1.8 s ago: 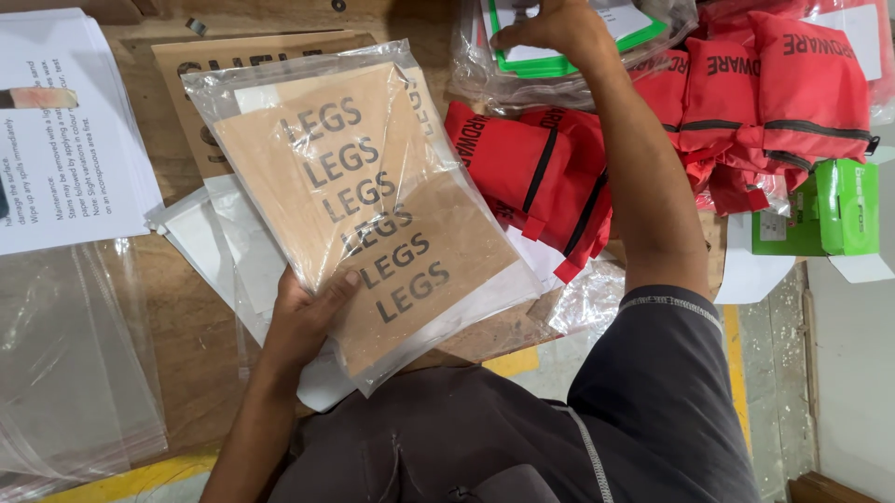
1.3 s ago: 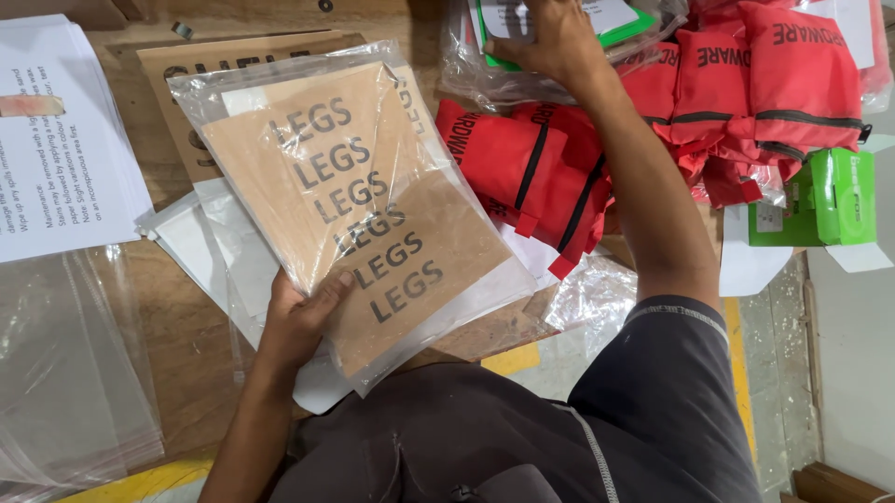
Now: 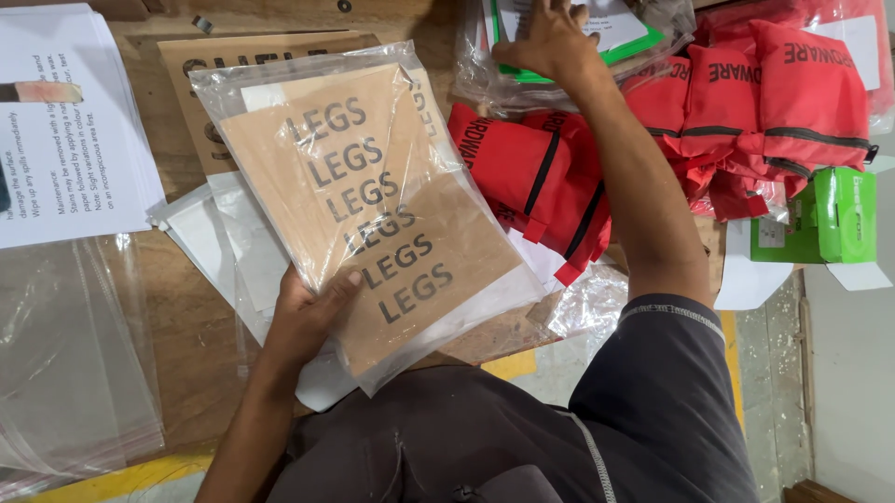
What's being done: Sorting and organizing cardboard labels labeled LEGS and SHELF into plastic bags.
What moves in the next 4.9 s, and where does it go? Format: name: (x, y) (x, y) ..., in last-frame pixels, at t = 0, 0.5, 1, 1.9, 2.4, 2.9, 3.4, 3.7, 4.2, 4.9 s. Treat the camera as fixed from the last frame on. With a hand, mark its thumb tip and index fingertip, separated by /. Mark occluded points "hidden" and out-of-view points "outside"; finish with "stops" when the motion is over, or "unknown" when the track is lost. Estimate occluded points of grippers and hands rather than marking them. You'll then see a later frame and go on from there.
bunch of white printed instruction sheets: (587, 22) (582, 11) outside (550, 24) (565, 11) (586, 13) (562, 17) (565, 29) (579, 23) outside

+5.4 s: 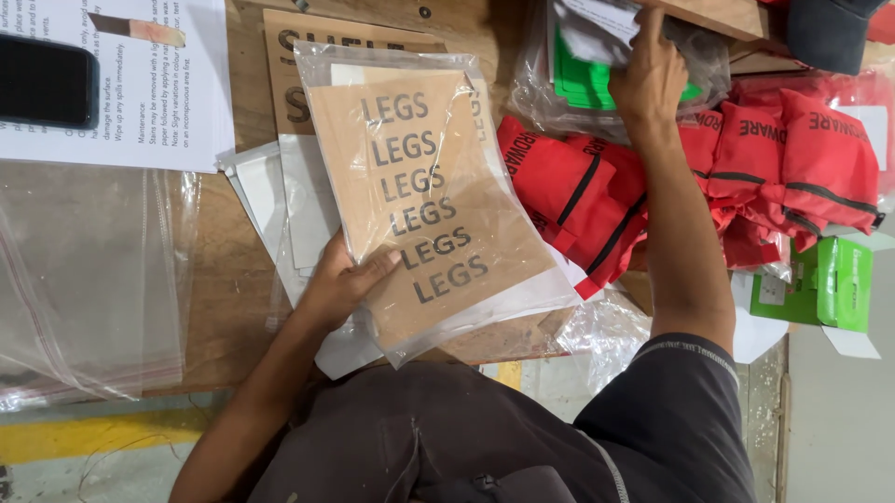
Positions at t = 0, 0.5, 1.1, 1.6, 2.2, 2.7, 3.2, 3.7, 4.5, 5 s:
clear plastic bag of LEGS labels: (422, 203) (340, 225) (295, 219) (501, 117) (563, 61) (588, 65) (608, 49) (608, 49) (608, 49) hidden
bunch of white printed instruction sheets: (598, 28) (476, 17) (411, 63) (363, 35) (363, 35) (363, 35) (363, 35) (363, 35) hidden hidden
stack of brown SHELF labels: hidden hidden hidden hidden hidden hidden hidden outside (345, 154) (234, 213)
left hand: (396, 256)/(391, 221) (336, 293)/(336, 269) (308, 293)/(304, 270) (463, 130)/(465, 67) (544, 37)/(520, 1) (536, 119)/(561, 58) (485, 198)/(494, 134) (425, 133)/(425, 107) (317, 123)/(323, 98) unknown
right hand: (637, 56)/(648, 14) (505, 38)/outside (405, 91)/(417, 29) (576, 131)/(578, 99) (622, 85)/(624, 82) (574, 131)/(596, 88) unknown

